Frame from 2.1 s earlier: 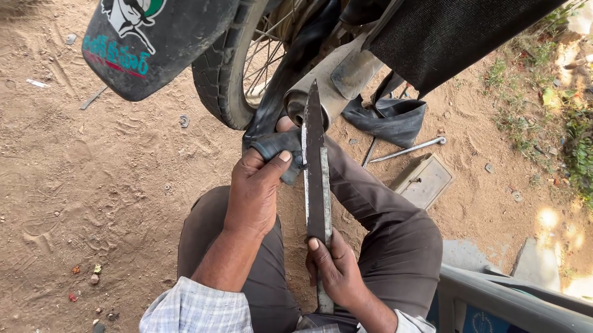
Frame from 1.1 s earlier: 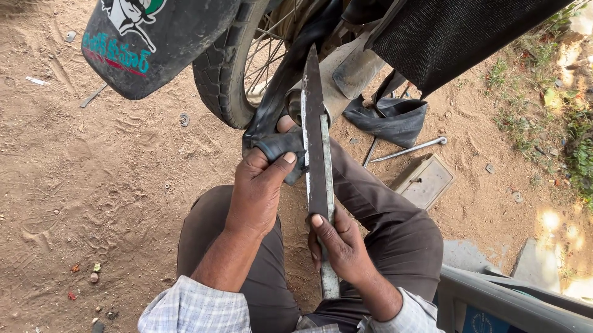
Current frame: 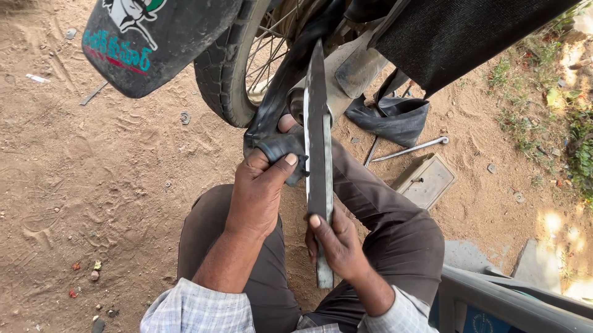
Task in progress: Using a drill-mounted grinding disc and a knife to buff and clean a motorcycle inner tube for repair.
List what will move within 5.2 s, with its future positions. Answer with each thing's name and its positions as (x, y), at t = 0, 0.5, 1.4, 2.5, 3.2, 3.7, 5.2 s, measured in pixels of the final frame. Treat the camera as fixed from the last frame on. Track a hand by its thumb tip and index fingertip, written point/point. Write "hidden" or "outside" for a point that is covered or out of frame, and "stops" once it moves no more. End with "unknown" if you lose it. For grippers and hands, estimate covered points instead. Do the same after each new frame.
long knife with metal handle: (319, 159) (319, 194) (329, 137) (318, 173) (320, 189) (312, 147) (343, 118)
black rubber inner tube with valve hole: (279, 146) (276, 145) (283, 149) (279, 150) (274, 144) (274, 142) (275, 180)
left hand: (291, 160)/(296, 150) (287, 157)/(293, 144) (294, 161)/(299, 153) (292, 162)/(299, 157) (284, 155)/(291, 141) (283, 153)/(283, 169) (256, 162)/(284, 170)
right hand: (315, 217)/(309, 219) (323, 247)/(319, 247) (327, 197)/(320, 196) (318, 227)/(312, 211) (330, 238)/(323, 234) (323, 202)/(315, 200) (325, 195)/(321, 182)

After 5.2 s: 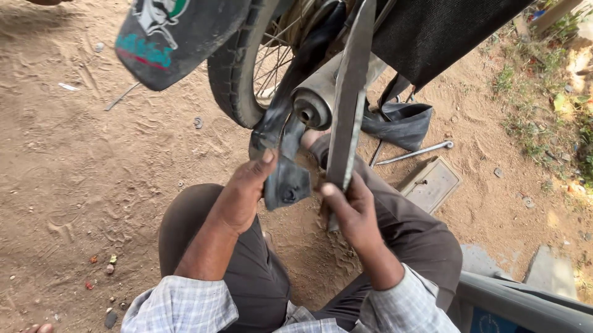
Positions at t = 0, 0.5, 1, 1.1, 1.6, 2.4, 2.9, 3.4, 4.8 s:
long knife with metal handle: (347, 116) (368, 124) (323, 126) (346, 119) (387, 113) (382, 113) (347, 112) (347, 116) (347, 212)
black rubber inner tube with valve hole: (281, 171) (278, 171) (281, 211) (289, 210) (309, 201) (300, 183) (290, 176) (284, 167) (309, 167)
left hand: (264, 152)/(290, 163) (322, 217)/(272, 232) (261, 176)/(269, 197) (250, 201)/(269, 192) (272, 215)/(276, 184) (290, 212)/(316, 218) (273, 179)/(282, 170) (270, 167)/(272, 160) (322, 182)/(311, 162)
right hand: (328, 188)/(325, 177) (314, 204)/(311, 182) (305, 211)/(306, 194) (317, 205)/(316, 185) (353, 200)/(355, 178) (344, 180)/(345, 167) (327, 182)/(331, 168) (348, 177)/(345, 167) (338, 258)/(329, 254)

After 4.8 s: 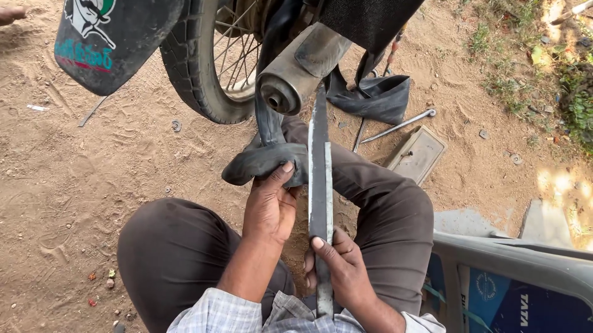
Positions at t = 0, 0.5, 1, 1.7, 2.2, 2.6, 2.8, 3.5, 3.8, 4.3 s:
long knife with metal handle: (321, 194) (345, 186) (366, 176) (382, 152) (386, 151) (337, 181) (332, 189) (328, 196) (330, 215) (334, 209)
black rubber inner tube with valve hole: (273, 155) (290, 166) (308, 184) (309, 165) (309, 166) (303, 159) (301, 159) (298, 157) stops
left hand: (287, 168)/(277, 150) (275, 169)/(288, 160) (314, 229)/(310, 233) (310, 174)/(317, 172) (315, 180)/(319, 168) (304, 169)/(312, 165) (302, 169)/(310, 166) (298, 168)/(306, 162) (291, 163)/(297, 158) (300, 167)/(309, 166)
right hand: (317, 241)/(309, 239) (329, 225)/(326, 218) (339, 190)/(350, 183) (349, 190)/(358, 184) (352, 199)/(356, 193) (337, 219)/(329, 224) (333, 224)/(325, 229) (332, 228)/(323, 227) (337, 247)/(328, 250) (340, 239)/(330, 243)

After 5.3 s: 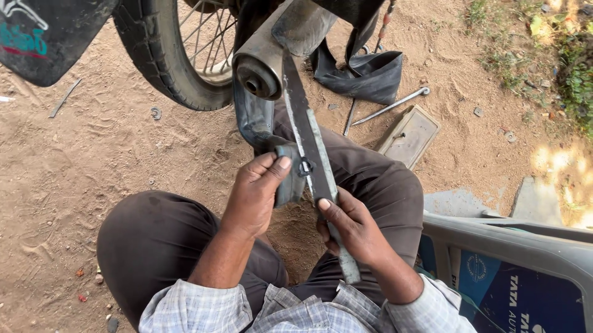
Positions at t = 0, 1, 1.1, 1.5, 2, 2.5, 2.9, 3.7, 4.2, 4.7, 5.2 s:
long knife with metal handle: (316, 164) (317, 165) (317, 168) (320, 186) (324, 203) (327, 217) (324, 189) (317, 183) (318, 195) (321, 209) (322, 218)
black rubber inner tube with valve hole: (284, 151) (287, 154) (286, 154) (286, 155) (285, 154) (280, 152) (286, 155) (284, 154) (280, 160) (279, 159) (272, 158)
left hand: (284, 160)/(297, 161) (288, 166)/(302, 165) (288, 166)/(300, 162) (288, 167)/(301, 159) (287, 166)/(298, 161) (278, 162)/(286, 153) (288, 167)/(303, 161) (288, 165)/(302, 159) (272, 158)/(291, 158) (265, 157)/(286, 156) (263, 155)/(280, 155)
right hand: (325, 200)/(314, 202) (323, 203)/(313, 197) (324, 206)/(316, 207) (327, 220)/(318, 221) (333, 239)/(322, 239) (340, 255)/(328, 251) (334, 223)/(330, 231) (330, 223)/(324, 229) (330, 235)/(323, 239) (335, 247)/(324, 244) (340, 254)/(327, 251)

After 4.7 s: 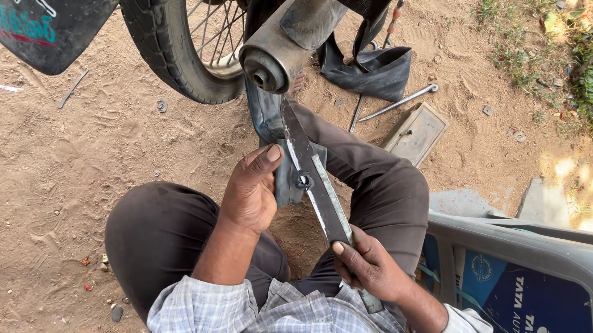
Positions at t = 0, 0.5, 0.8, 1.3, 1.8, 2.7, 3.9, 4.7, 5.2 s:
long knife with metal handle: (325, 205) (326, 214) (329, 210) (311, 198) (300, 208) (314, 180) (350, 161) (364, 165) (364, 172)
black rubber inner tube with valve hole: (284, 154) (278, 152) (275, 145) (255, 142) (265, 147) (277, 147) (317, 155) (327, 160) (329, 161)
left hand: (271, 151)/(292, 151) (269, 149)/(286, 150) (290, 168)/(301, 144) (299, 179)/(285, 144) (291, 190)/(284, 146) (285, 175)/(298, 154) (326, 171)/(336, 171) (336, 177)/(347, 177) (338, 179)/(347, 183)
right hand: (339, 243)/(328, 240) (344, 251)/(331, 247) (343, 242)/(332, 245) (324, 231)/(320, 239) (324, 250)/(324, 239) (326, 209)/(319, 223) (358, 195)/(345, 202) (365, 209)/(355, 215) (361, 212)/(351, 217)

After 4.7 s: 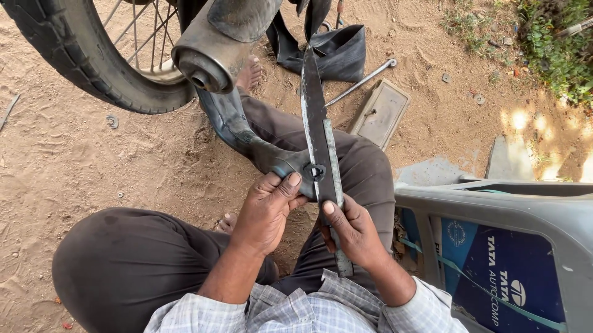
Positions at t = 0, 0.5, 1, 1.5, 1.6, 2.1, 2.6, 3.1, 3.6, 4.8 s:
long knife with metal handle: (322, 159) (323, 166) (328, 169) (327, 176) (326, 182) (329, 205) (332, 211) (328, 195) (324, 178) (318, 170)
left hand: (292, 177)/(303, 175) (293, 178)/(303, 181) (305, 191)/(311, 177) (304, 189)/(308, 184) (303, 189)/(306, 184) (300, 186)/(303, 181) (302, 182)/(305, 180) (300, 180)/(306, 177) (300, 182)/(307, 180) (279, 170)/(301, 179)
right hand: (329, 204)/(321, 211) (325, 208)/(318, 214) (330, 211)/(319, 214) (327, 218)/(320, 225) (327, 222)/(320, 229) (331, 244)/(331, 256) (335, 250)/(335, 263) (336, 226)/(328, 238) (329, 207)/(320, 217) (320, 211)/(308, 209)

